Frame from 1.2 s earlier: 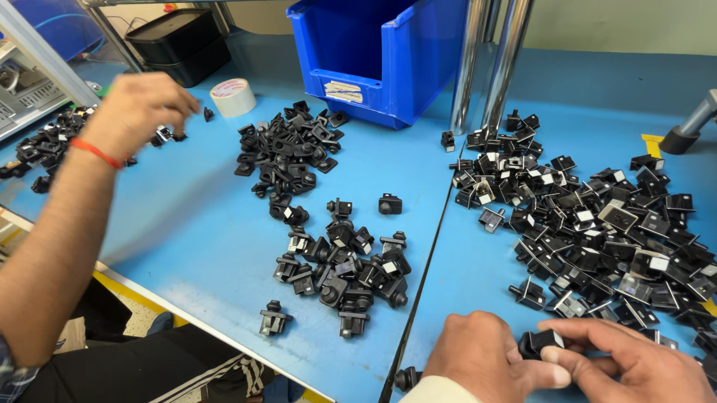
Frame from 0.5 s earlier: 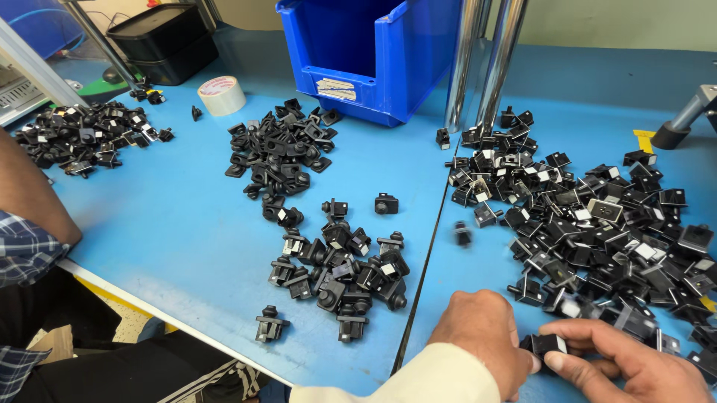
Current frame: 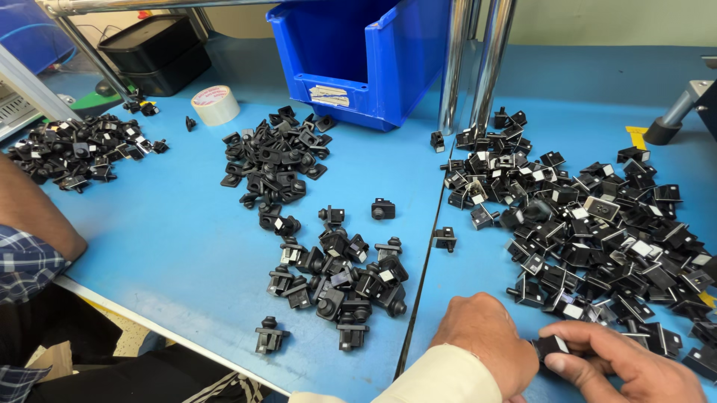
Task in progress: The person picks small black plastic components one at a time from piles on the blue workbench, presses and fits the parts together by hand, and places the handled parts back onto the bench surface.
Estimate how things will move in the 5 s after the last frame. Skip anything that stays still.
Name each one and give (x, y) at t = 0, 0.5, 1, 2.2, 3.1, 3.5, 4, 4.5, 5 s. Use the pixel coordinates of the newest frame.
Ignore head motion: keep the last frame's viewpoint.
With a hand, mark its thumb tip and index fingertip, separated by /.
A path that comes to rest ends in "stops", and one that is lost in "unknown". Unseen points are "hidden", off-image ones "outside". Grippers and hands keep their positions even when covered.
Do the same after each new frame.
black plastic bracket assembly: (549, 348) (542, 344) (534, 336) (531, 330) (534, 318) (532, 314) (533, 319) (528, 322) (520, 297)
left hand: (519, 354)/(510, 364) (545, 362)/(507, 357) (566, 376)/(511, 373) (519, 340)/(510, 350) (549, 342)/(519, 306) (544, 337)/(512, 299) (521, 322)/(519, 312) (544, 335)/(531, 319) (502, 292)/(517, 291)
right hand: (549, 355)/(547, 327) (549, 358)/(548, 330) (547, 347)/(543, 320) (541, 334)/(537, 314) (555, 329)/(544, 295) (551, 326)/(552, 273) (541, 326)/(544, 294) (552, 329)/(543, 296) (570, 297)/(555, 299)

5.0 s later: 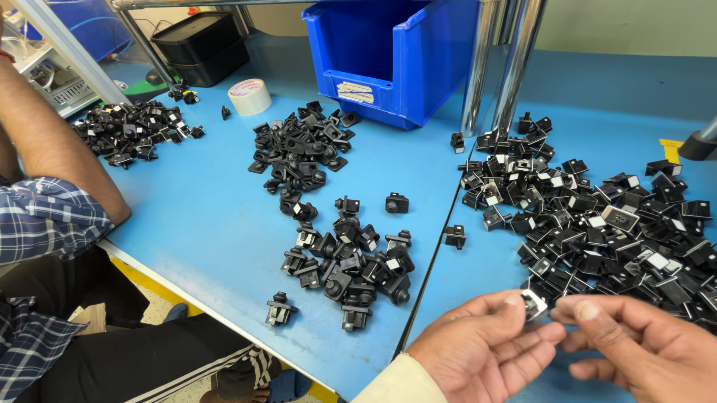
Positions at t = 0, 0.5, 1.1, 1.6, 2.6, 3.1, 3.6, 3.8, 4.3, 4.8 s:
black plastic bracket assembly: (531, 306) (552, 327) (552, 334) (536, 330) (542, 349) (548, 362) (548, 353) (560, 337) (572, 349) (565, 351)
left hand: (512, 299)/(529, 300) (543, 318)/(550, 318) (540, 320)/(549, 320) (541, 336)/(539, 329) (558, 369)/(530, 334) (556, 386)/(536, 371) (560, 365)/(540, 343) (565, 344)/(553, 328) (559, 321)/(569, 327) (555, 316)/(568, 323)
right hand: (588, 313)/(572, 314) (584, 322)/(564, 327) (577, 326)/(552, 334) (586, 315)/(564, 341) (568, 334)/(563, 346) (575, 340)/(575, 354) (606, 353)/(575, 351) (613, 355)/(587, 355) (599, 355)/(597, 360) (582, 352)/(589, 356)

